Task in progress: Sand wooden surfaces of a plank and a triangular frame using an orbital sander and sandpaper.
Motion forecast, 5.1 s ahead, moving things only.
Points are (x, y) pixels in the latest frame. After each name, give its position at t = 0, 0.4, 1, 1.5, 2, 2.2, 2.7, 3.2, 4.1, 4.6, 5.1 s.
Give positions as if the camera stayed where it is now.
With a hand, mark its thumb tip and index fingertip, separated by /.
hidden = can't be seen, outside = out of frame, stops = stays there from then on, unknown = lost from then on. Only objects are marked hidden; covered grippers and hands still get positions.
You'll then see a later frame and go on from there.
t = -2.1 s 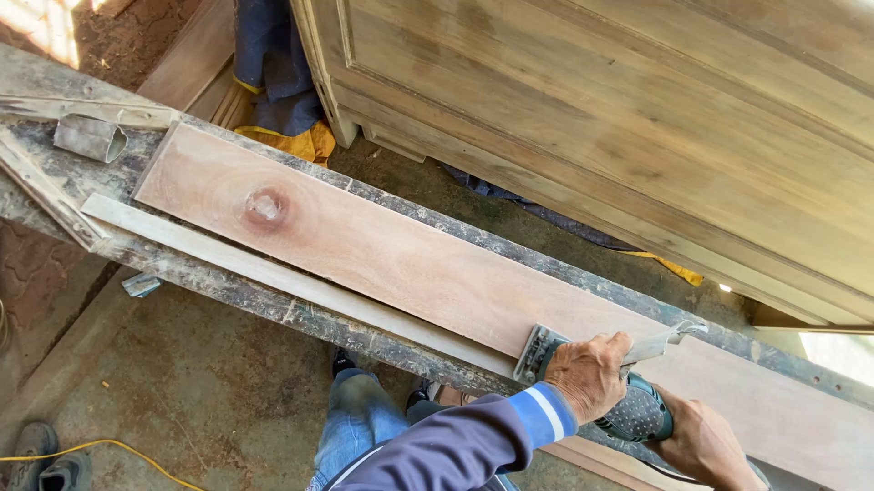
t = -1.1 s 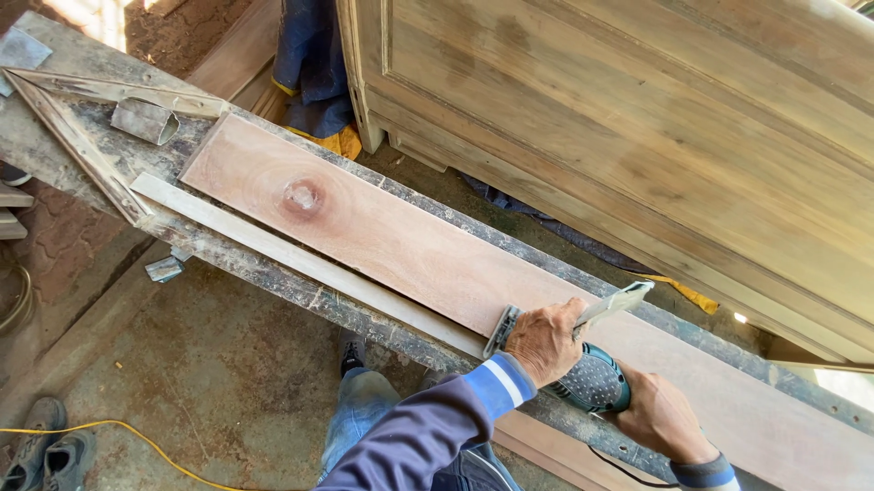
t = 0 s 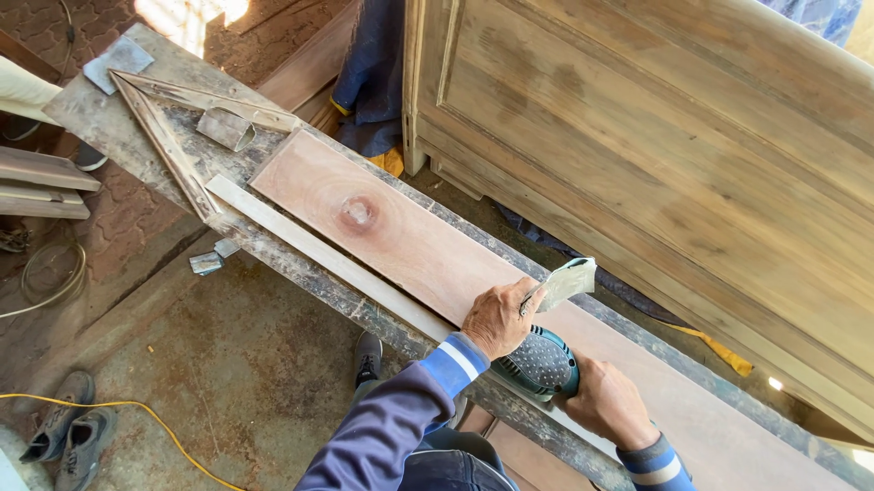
teal orbital sander: (533, 360) (494, 327) (432, 276) (398, 249) (348, 218) (329, 209) (292, 185) (270, 165) (397, 211) (726, 430) outside
gray sandpaper with turquoise backing: (564, 284) (520, 249) (448, 198) (415, 170) (362, 140) (343, 135) (309, 112) (282, 95) (294, 138) (397, 249) (513, 330)
pale blue folded sandpaper: hidden hidden hidden hidden hidden hidden hidden hidden (263, 144) (370, 247) (484, 325)
left hand: (543, 293)/(533, 293) (498, 256)/(491, 260) (426, 207)/(424, 213) (394, 179)/(395, 184) (340, 148)/(343, 157) (321, 141)/(324, 151) (286, 117)/(294, 129) (257, 99)/(270, 117) (283, 150)/(293, 156) (389, 254)/(390, 246) (500, 329)/(508, 333)
right hand: (559, 396)/(557, 361) (520, 361)/(520, 328) (451, 307)/(459, 282) (417, 274)/(426, 254) (364, 246)/(376, 222) (345, 241)/(360, 215) (312, 206)/(320, 188) (292, 189)/(306, 176) (419, 264)/(431, 247) (705, 461)/(715, 472) (807, 475)/(832, 482)

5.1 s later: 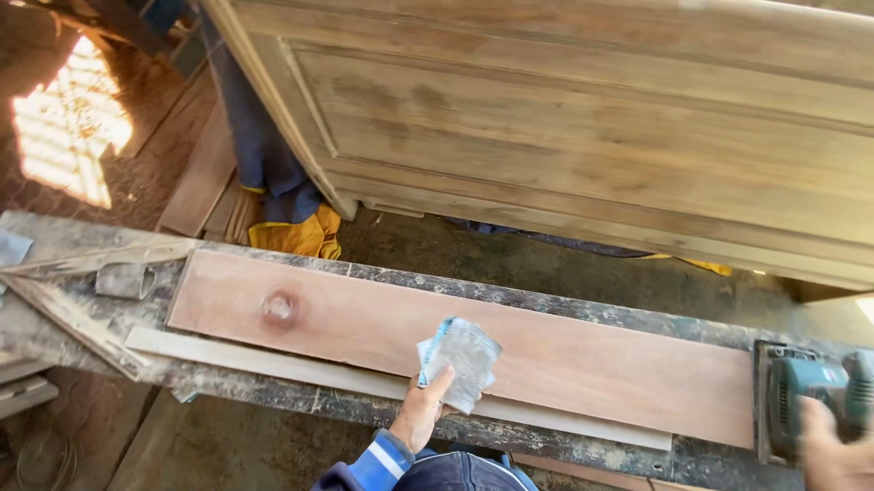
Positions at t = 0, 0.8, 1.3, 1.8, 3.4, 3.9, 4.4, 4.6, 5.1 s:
teal orbital sander: (817, 402) (780, 363) stops
gray sandpaper with turquoise backing: (463, 359) (459, 386) (505, 374) (614, 375) (632, 310) (656, 321) (629, 320) (480, 288) (515, 315)
pale blue folded sandpaper: (434, 366) (438, 378) (447, 378) (395, 343) hidden hidden (353, 309) (362, 305) (363, 302)
left hand: (448, 365)/(461, 361) (434, 383)/(469, 386) (455, 389)/(453, 381) (382, 364)/(408, 327) unknown
right hand: (773, 391)/(799, 389) (457, 409)/(471, 362) (519, 389)/(515, 379) (589, 393)/(604, 363) (592, 317)/(594, 300) (605, 317)/(618, 299) (558, 320)/(587, 300) (466, 313)/(482, 282) (491, 324)/(509, 310)

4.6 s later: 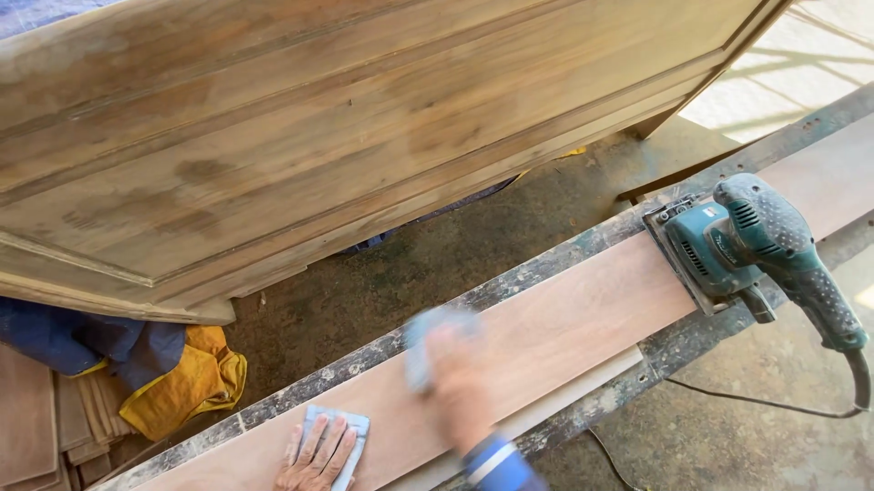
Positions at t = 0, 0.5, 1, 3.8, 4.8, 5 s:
gray sandpaper with turquoise backing: (441, 344) (492, 350) (479, 376) (457, 386) (473, 370) (638, 275)
pale blue folded sandpaper: (335, 439) (333, 437) (330, 430) (375, 408) (390, 404) (435, 390)
left hand: (354, 470)/(352, 432) (355, 468)/(351, 426) (351, 459)/(347, 419) (374, 430)/(389, 419) (386, 426)/(404, 410) (435, 425)/(455, 390)
right hand: (444, 376)/(440, 337) (475, 375)/(483, 350) (466, 407)/(464, 378) (456, 401)/(454, 374) (477, 386)/(464, 371) (616, 295)/(616, 277)

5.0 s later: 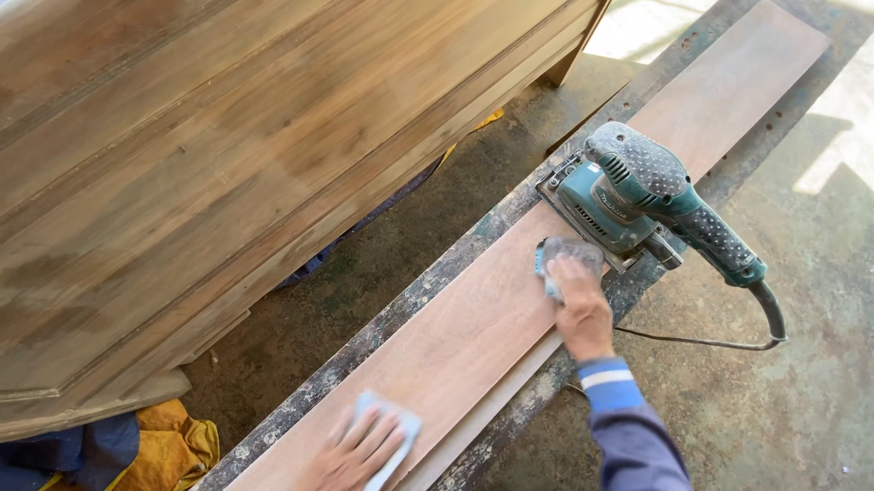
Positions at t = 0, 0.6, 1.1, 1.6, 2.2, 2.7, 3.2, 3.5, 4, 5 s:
gray sandpaper with turquoise backing: (568, 266) (412, 377) (407, 374) (401, 401) outside outside (560, 320) (520, 321) (530, 268) (532, 227)
pale blue folded sandpaper: (384, 435) (352, 462) outside outside outside outside (466, 384) (395, 444) (386, 441) (389, 437)
left hand: (391, 473)/(404, 432) (357, 489)/(365, 469) outside outside outside outside (456, 427)/(485, 374) (394, 487)/(411, 438) (392, 478)/(404, 450) (395, 477)/(407, 448)
right hand: (551, 290)/(547, 272) (424, 403)/(394, 371) (413, 404)/(399, 358) (399, 435)/(396, 386) outside outside (537, 329)/(541, 306) (523, 331)/(508, 314) (527, 296)/(515, 280) (508, 246)/(503, 228)

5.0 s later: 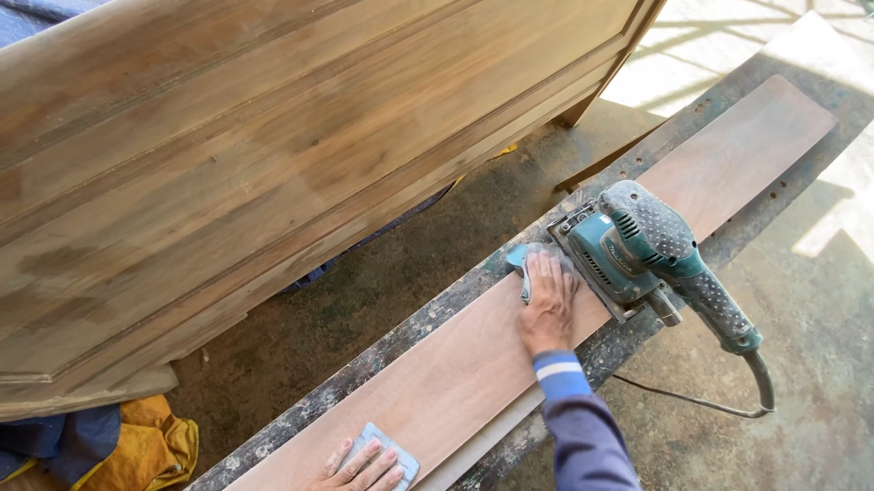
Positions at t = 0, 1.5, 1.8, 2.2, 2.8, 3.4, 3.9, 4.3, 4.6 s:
gray sandpaper with turquoise backing: (541, 267) (575, 299) (577, 298) (585, 295) (584, 294) (587, 298) stops
pale blue folded sandpaper: (382, 458) (488, 361) (491, 365) (553, 318) (545, 325) (526, 294) (510, 330) (439, 403) (514, 309)
left hand: outside/(399, 471) (489, 404)/(504, 349) (491, 403)/(510, 351) (550, 353)/(573, 312) (539, 365)/(566, 325) (527, 320)/(544, 284) (510, 354)/(524, 317) (452, 427)/(465, 381) (507, 340)/(521, 298)
right hand: (516, 284)/(513, 265) (569, 325)/(570, 292) (568, 314)/(572, 290) (579, 308)/(579, 287) (579, 307)/(577, 287) (570, 314)/(573, 291) (575, 313)/(578, 291) stops

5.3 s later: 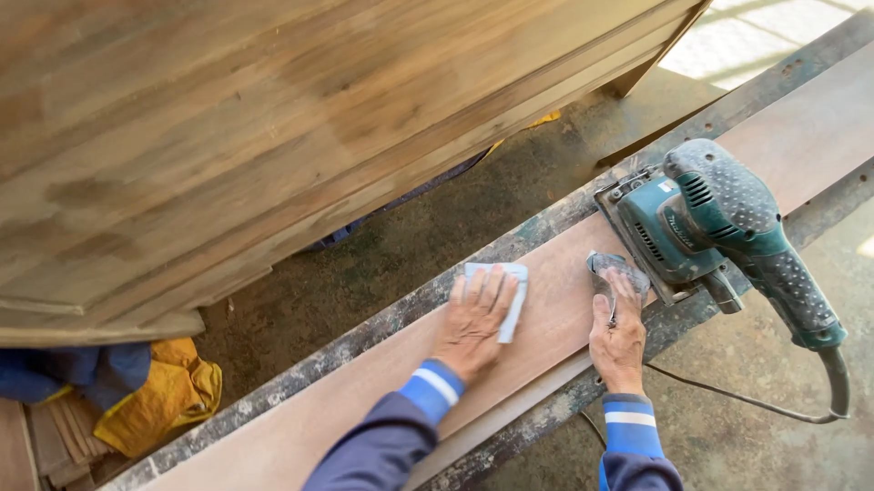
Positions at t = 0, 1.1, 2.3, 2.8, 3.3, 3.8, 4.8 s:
gray sandpaper with turquoise backing: (619, 277) (612, 279) (616, 274) (618, 280) (614, 278) (614, 284) (572, 304)
pale blue folded sandpaper: (496, 296) (466, 320) (466, 416) (434, 445) (528, 376) (544, 296) (285, 434)
left hand: (494, 320)/(504, 279) (480, 329)/(491, 299) (441, 476)/(493, 418) outside/(459, 448) (515, 420)/(551, 372) (542, 326)/(562, 287) (307, 464)/(293, 423)
right hand: (598, 298)/(607, 274) (592, 300)/(599, 276) (598, 298)/(601, 273) (600, 299)/(602, 275) (595, 298)/(601, 273) (592, 303)/(599, 279) (541, 314)/(563, 286)

